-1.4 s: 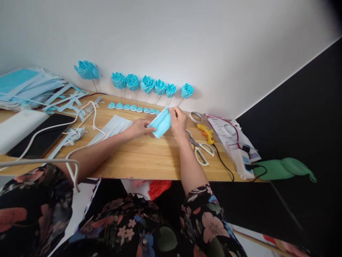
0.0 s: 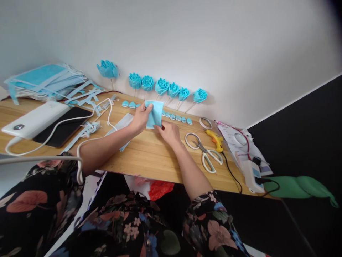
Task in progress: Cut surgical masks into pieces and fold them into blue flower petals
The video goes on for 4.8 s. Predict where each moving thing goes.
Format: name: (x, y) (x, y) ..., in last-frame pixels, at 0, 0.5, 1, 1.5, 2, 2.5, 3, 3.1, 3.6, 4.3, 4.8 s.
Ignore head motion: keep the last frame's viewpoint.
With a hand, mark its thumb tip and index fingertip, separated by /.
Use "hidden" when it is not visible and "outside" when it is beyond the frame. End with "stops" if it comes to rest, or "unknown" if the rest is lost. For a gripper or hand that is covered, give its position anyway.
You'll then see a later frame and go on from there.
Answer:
blue surgical mask piece: (154, 114) (154, 116) (157, 123) (162, 127) (170, 127) (171, 128) (162, 136) (160, 131) (155, 114) (158, 127) (162, 129)
left hand: (154, 103)/(153, 108) (153, 106)/(150, 112) (159, 113)/(156, 115) (167, 121)/(164, 121) (167, 128)/(163, 130) (167, 133)/(164, 132) (169, 126)/(168, 126) (168, 123)/(167, 123) (155, 102)/(154, 108) (162, 116)/(157, 121) (167, 126)/(163, 125)
right hand: (154, 125)/(159, 130) (159, 119)/(157, 129) (168, 114)/(166, 122) (170, 114)/(170, 120) (180, 112)/(180, 121) (183, 112)/(181, 119) (165, 118)/(165, 121) (166, 117)/(165, 117) (154, 126)/(159, 131) (167, 114)/(166, 122) (169, 115)/(168, 120)

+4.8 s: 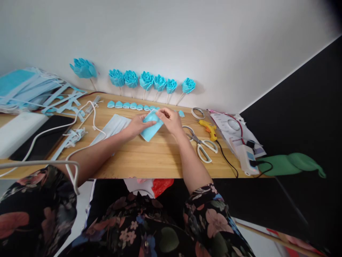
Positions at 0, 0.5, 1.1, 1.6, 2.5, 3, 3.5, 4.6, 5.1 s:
blue surgical mask piece: (152, 126) (160, 123) (162, 124) (152, 130) (141, 113) (149, 126) (157, 119) (166, 122) (155, 133)
left hand: (157, 122)/(154, 121) (158, 123)/(149, 126) (157, 127)/(153, 129) (159, 123)/(158, 123) (142, 103)/(140, 108) (155, 115)/(152, 117) (157, 120)/(152, 123) (160, 130)/(154, 130) (160, 121)/(158, 121)
right hand: (156, 111)/(157, 116) (166, 106)/(167, 113) (168, 106)/(168, 113) (151, 115)/(150, 114) (143, 120)/(146, 128) (155, 111)/(156, 117) (166, 106)/(166, 112) (175, 105)/(175, 111) (158, 115)/(158, 117)

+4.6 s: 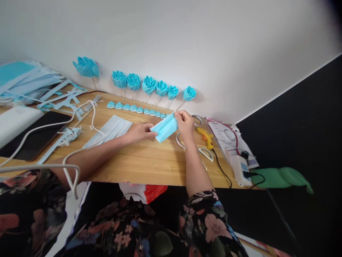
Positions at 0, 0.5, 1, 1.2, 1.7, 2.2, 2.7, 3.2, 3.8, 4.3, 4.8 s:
blue surgical mask piece: (165, 128) (153, 138) (152, 126) (151, 126) (148, 119) (146, 115) (148, 135) (150, 136) (161, 129) (161, 129) (160, 133)
left hand: (159, 136)/(153, 136) (159, 127)/(157, 126) (153, 115)/(151, 117) (153, 116)/(151, 117) (149, 112)/(149, 114) (144, 109)/(143, 112) (156, 129)/(153, 131) (156, 130)/(155, 130) (158, 137)/(153, 138) (158, 140)/(152, 140) (160, 138)/(158, 135)
right hand: (175, 112)/(175, 118) (158, 120)/(157, 122) (257, 129)/(234, 112) (165, 114)/(164, 111) (154, 115)/(155, 117) (142, 129)/(147, 134) (154, 120)/(155, 124) (157, 119)/(156, 125) (170, 113)/(169, 119) (171, 113)/(169, 119) (165, 116)/(164, 121)

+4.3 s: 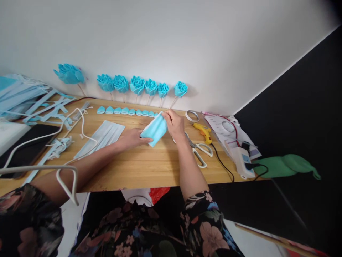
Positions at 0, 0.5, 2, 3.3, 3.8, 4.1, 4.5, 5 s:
blue surgical mask piece: (155, 129) (154, 134) (141, 130) (158, 129) (142, 136) (135, 120) (133, 120) (138, 128)
left hand: (152, 141)/(147, 141) (154, 139)/(152, 136) (145, 120)/(145, 122) (151, 135)/(147, 136) (150, 127)/(149, 128) (137, 110)/(137, 113) (135, 111)/(133, 114) (143, 117)/(141, 119)
right hand: (162, 112)/(162, 118) (156, 116)/(157, 121) (147, 118)/(150, 124) (165, 112)/(165, 116) (144, 121)/(144, 120) (140, 126)/(142, 124) (131, 135)/(138, 138) (146, 118)/(146, 126)

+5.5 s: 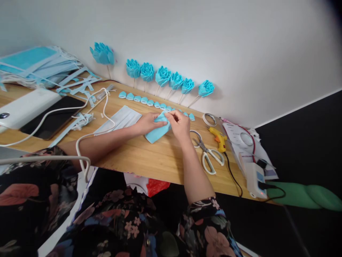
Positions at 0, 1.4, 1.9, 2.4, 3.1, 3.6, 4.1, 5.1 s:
blue surgical mask piece: (159, 128) (161, 127) (155, 112) (148, 108) (154, 112) (154, 112) (152, 111) (153, 120)
white-handled scissors: (205, 150) (205, 150) (205, 150) (205, 150) (205, 150) (205, 150) (207, 152) (172, 111)
left hand: (167, 123)/(164, 124) (167, 123)/(168, 117) (161, 102)/(157, 107) (153, 98)/(149, 102) (154, 102)/(151, 105) (156, 102)/(152, 105) (154, 101)/(150, 106) (158, 109)/(158, 111)
right hand: (167, 111)/(169, 118) (168, 113)/(169, 118) (155, 121)/(159, 123) (140, 127)/(147, 134) (79, 155)/(91, 142) (77, 199)/(70, 187) (207, 158)/(208, 153) (160, 110)/(168, 103)

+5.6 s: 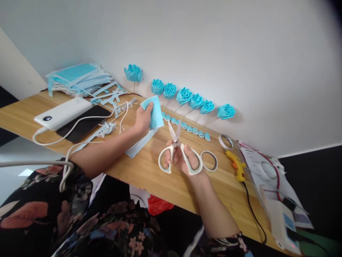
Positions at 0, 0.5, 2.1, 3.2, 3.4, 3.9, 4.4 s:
blue surgical mask piece: (154, 112) (152, 109) (157, 114) (160, 120) (160, 119) stops
left hand: (153, 102)/(151, 107) (148, 100)/(148, 105) (155, 102)/(155, 109) (160, 108)/(159, 113) (160, 108)/(158, 113) (158, 107)/(158, 112) (158, 106)/(159, 110)
right hand: (185, 143)/(167, 145) (177, 143)/(161, 148) stops

